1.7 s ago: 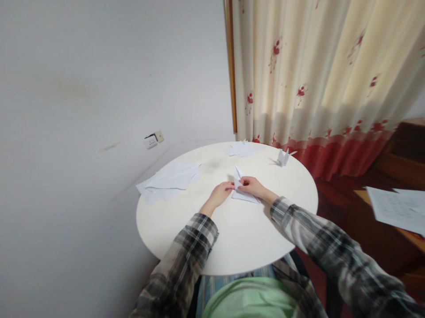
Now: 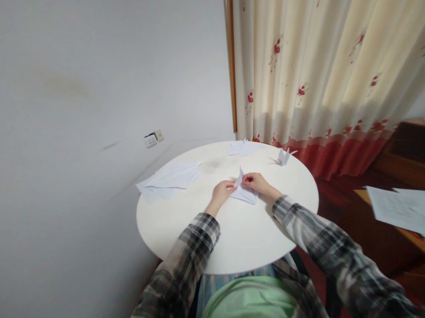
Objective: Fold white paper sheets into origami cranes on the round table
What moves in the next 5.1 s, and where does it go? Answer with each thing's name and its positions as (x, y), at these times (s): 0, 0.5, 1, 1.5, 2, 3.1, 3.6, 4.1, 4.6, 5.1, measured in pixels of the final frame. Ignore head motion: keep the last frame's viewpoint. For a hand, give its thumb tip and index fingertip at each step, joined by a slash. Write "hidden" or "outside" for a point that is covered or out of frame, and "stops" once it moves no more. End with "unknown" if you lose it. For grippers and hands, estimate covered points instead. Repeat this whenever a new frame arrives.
partly folded white origami paper: (243, 190) (243, 190) (243, 189) (243, 189) (244, 189) (242, 190) (241, 192) (240, 194) (241, 195) (241, 198)
right hand: (243, 184)/(243, 184) (244, 185)/(243, 186) (238, 183)/(242, 187) (240, 178)/(246, 185) (242, 173)/(244, 179) (244, 175)/(246, 167) (243, 186)/(241, 180) (242, 186)/(240, 180) (240, 190)/(240, 184) (239, 192)/(236, 181)

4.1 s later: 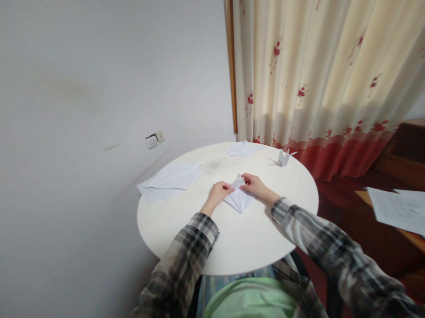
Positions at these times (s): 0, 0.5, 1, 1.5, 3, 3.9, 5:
left hand: (234, 190)/(231, 190) (236, 188)/(235, 189) (241, 184)/(241, 184) (242, 182)/(243, 181) (239, 179)/(239, 175) (233, 180)/(238, 178) (240, 179)/(240, 177)
right hand: (241, 187)/(239, 181) (239, 190)/(239, 184) (237, 193)/(235, 182) (238, 191)/(235, 181) (237, 194)/(234, 181) (238, 186)/(234, 179) (236, 194)/(233, 182)

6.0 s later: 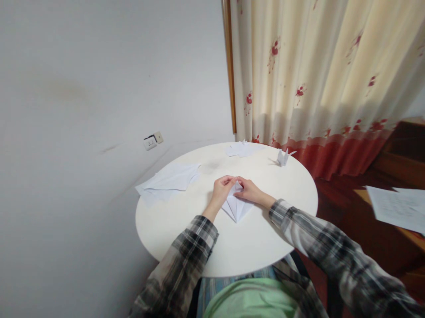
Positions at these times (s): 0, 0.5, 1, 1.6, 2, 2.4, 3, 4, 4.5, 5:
partly folded white origami paper: (236, 202) (237, 197) (237, 194) (237, 193) (236, 193) (240, 196) (239, 193) (243, 192) (242, 192) (237, 185)
left hand: (237, 179)/(238, 182) (235, 191)/(234, 190) (229, 191)/(229, 188) (231, 190)/(229, 190) (229, 188)/(230, 187) (238, 196)/(239, 191) (243, 198)/(238, 188) (245, 201)/(239, 188) (239, 202)/(240, 189) (239, 197)/(234, 184)
right hand: (235, 195)/(232, 183) (237, 191)/(237, 181) (241, 190)/(240, 185) (243, 188)/(244, 186) (241, 186)/(239, 179) (243, 193)/(237, 193) (245, 191)/(238, 190) (242, 182)/(239, 176) (241, 188)/(240, 177) (247, 180)/(244, 177)

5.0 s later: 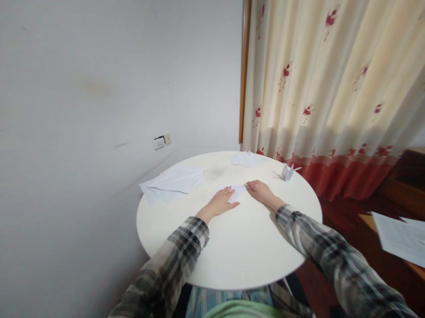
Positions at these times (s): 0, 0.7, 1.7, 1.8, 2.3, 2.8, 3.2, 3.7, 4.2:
left hand: (239, 204)/(235, 192) (236, 196)/(233, 184) (224, 189)/(219, 178) (224, 189)/(220, 175) (236, 198)/(236, 189) (238, 212)/(236, 190) (237, 196)/(238, 196) (235, 189)/(236, 191) (245, 198)/(247, 199)
right hand: (248, 189)/(246, 186) (250, 184)/(245, 183) (235, 200)/(231, 192) (236, 198)/(232, 195) (236, 200)/(234, 189) (239, 199)/(237, 189) (243, 192)/(239, 187) (239, 202)/(236, 191) (246, 193)/(239, 191)

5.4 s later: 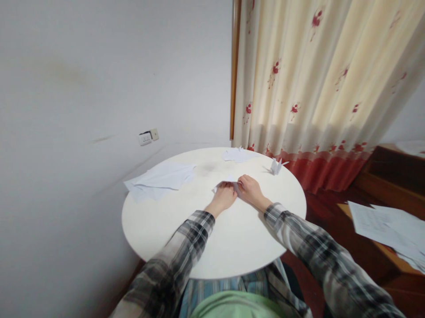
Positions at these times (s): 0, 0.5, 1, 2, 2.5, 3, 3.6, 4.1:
left hand: (235, 191)/(235, 187) (232, 189)/(232, 187) (233, 191)/(234, 187) (232, 190)/(230, 175) (235, 192)/(233, 174) (233, 192)/(234, 174) (236, 196)/(235, 175) (236, 195)/(238, 182)
right hand: (240, 185)/(239, 185) (242, 181)/(240, 182) (244, 182)/(245, 177) (243, 182)/(241, 182) stops

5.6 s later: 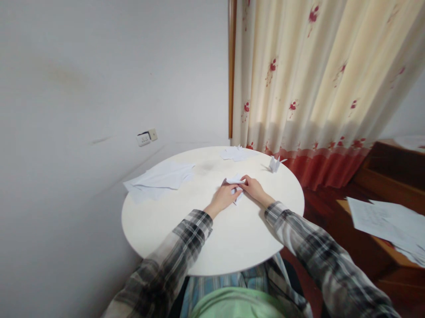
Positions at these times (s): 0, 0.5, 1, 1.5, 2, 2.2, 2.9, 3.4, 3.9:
left hand: (241, 190)/(240, 187) (241, 197)/(238, 185) (241, 198)/(242, 184) (234, 192)/(237, 184) (238, 195)/(242, 187) (242, 196)/(245, 190) (241, 197)/(243, 192) (242, 197)/(246, 194) (242, 198)/(245, 195)
right hand: (240, 185)/(240, 181) (240, 184)/(241, 181) (242, 184)/(243, 181) (243, 184)/(243, 179) (244, 183)/(244, 179) (245, 182)/(247, 178) (242, 180)/(246, 178) (240, 179)/(244, 175) (242, 180)/(242, 172)

